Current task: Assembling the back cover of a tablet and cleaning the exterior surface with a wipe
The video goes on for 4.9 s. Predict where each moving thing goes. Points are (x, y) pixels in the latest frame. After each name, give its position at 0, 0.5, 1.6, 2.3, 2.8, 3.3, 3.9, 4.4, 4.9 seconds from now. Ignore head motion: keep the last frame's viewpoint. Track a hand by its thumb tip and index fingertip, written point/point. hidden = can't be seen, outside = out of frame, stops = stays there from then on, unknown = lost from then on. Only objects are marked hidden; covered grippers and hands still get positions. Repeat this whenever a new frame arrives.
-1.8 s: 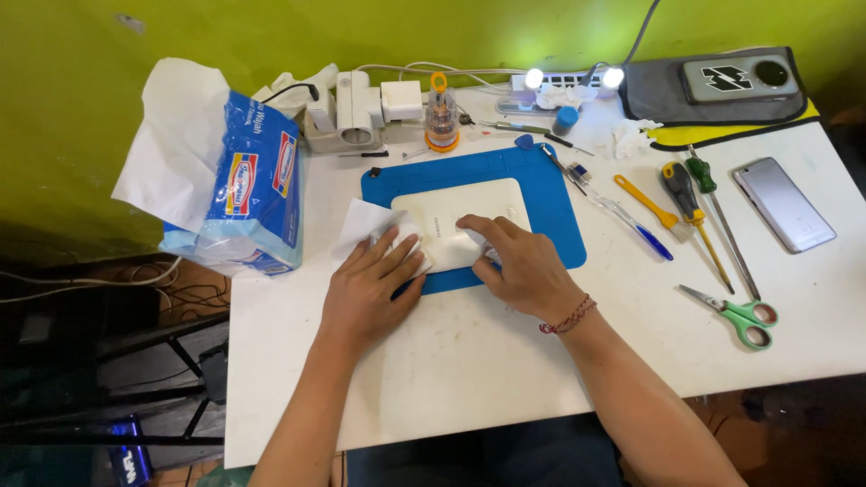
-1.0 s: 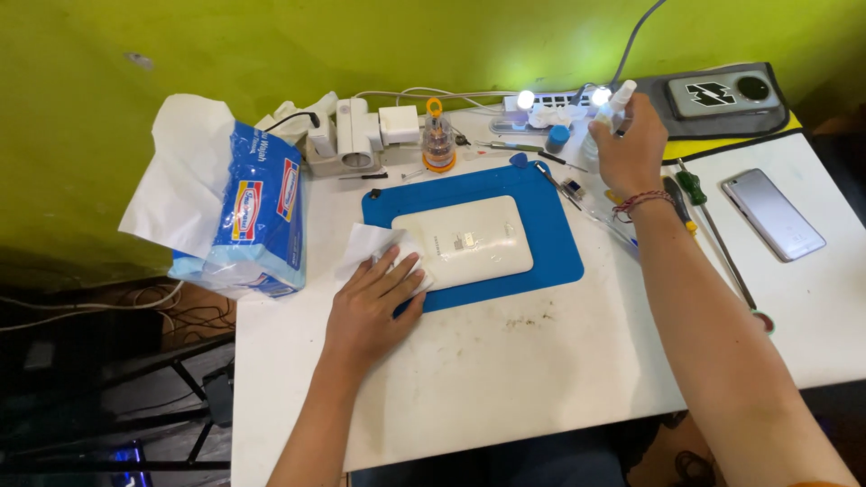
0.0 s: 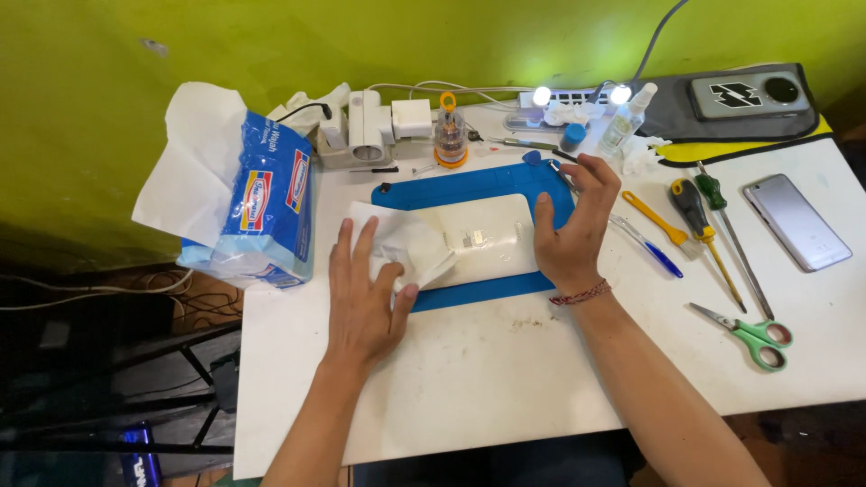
white tissue wipe: (399, 245) (424, 254) (512, 264) (448, 243) (503, 251) (431, 253) (509, 265) (515, 264) (504, 273)
left hand: (412, 279)/(396, 267) (477, 283)/(429, 235) (587, 304)/(546, 239) (525, 247)/(461, 208) (575, 282)/(531, 223) (506, 257)/(436, 217) (580, 295)/(538, 235) (598, 289)/(542, 228) (584, 297)/(534, 241)
right hand: (544, 190)/(563, 169) (543, 185)/(560, 168) (609, 165)/(566, 149) (605, 167)/(564, 149) (612, 164)/(580, 145) (609, 168)/(578, 145) (623, 166)/(589, 146) stops

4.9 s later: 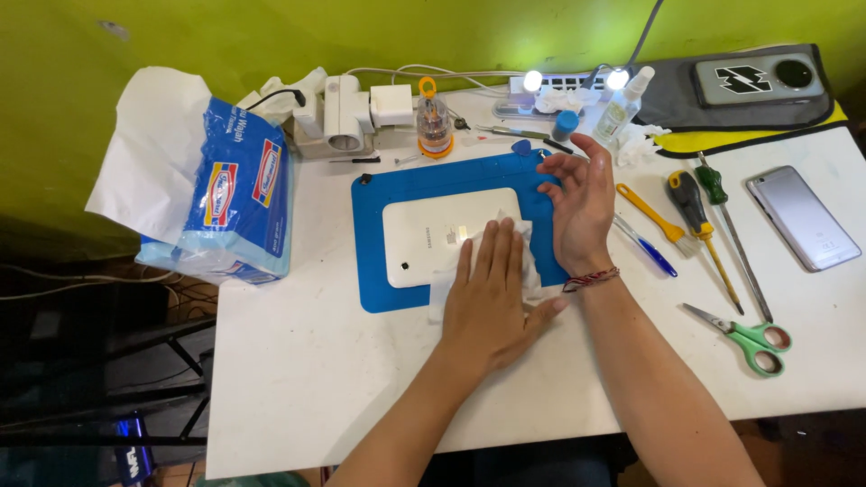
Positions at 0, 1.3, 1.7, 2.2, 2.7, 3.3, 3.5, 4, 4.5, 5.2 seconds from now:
white tissue wipe: (486, 271) (465, 240) (410, 259) (445, 270) (481, 231) (458, 246) (496, 232) (485, 291) (429, 291) (433, 305)
left hand: (568, 298)/(519, 237) (542, 268)/(494, 204) (486, 274)/(435, 222) (518, 296)/(474, 235) (553, 258)/(496, 200) (538, 267)/(481, 208) (562, 267)/(522, 199) (524, 330)/(486, 258) (474, 334)/(420, 269) (472, 340)/(414, 274)
right hand: (607, 156)/(575, 135) (548, 164)/(515, 169) (554, 162)/(517, 171) (555, 160)/(517, 172) (578, 158)/(534, 158) (594, 158)/(550, 152) (603, 155)/(557, 150) (596, 158)/(553, 153) stops

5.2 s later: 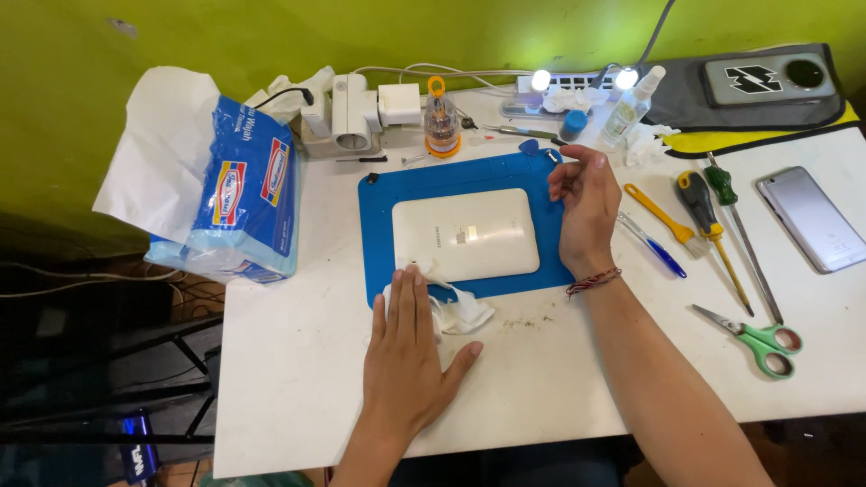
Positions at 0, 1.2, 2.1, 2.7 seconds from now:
white tissue wipe: (440, 304) (510, 273) (415, 255) (361, 244)
left hand: (478, 339)/(421, 273) (587, 322)/(538, 241) (399, 234)/(412, 204) (342, 208)/(362, 208)
right hand: (600, 154)/(560, 150) (609, 154)/(565, 148) (464, 235)/(475, 179) (445, 285)/(448, 229)

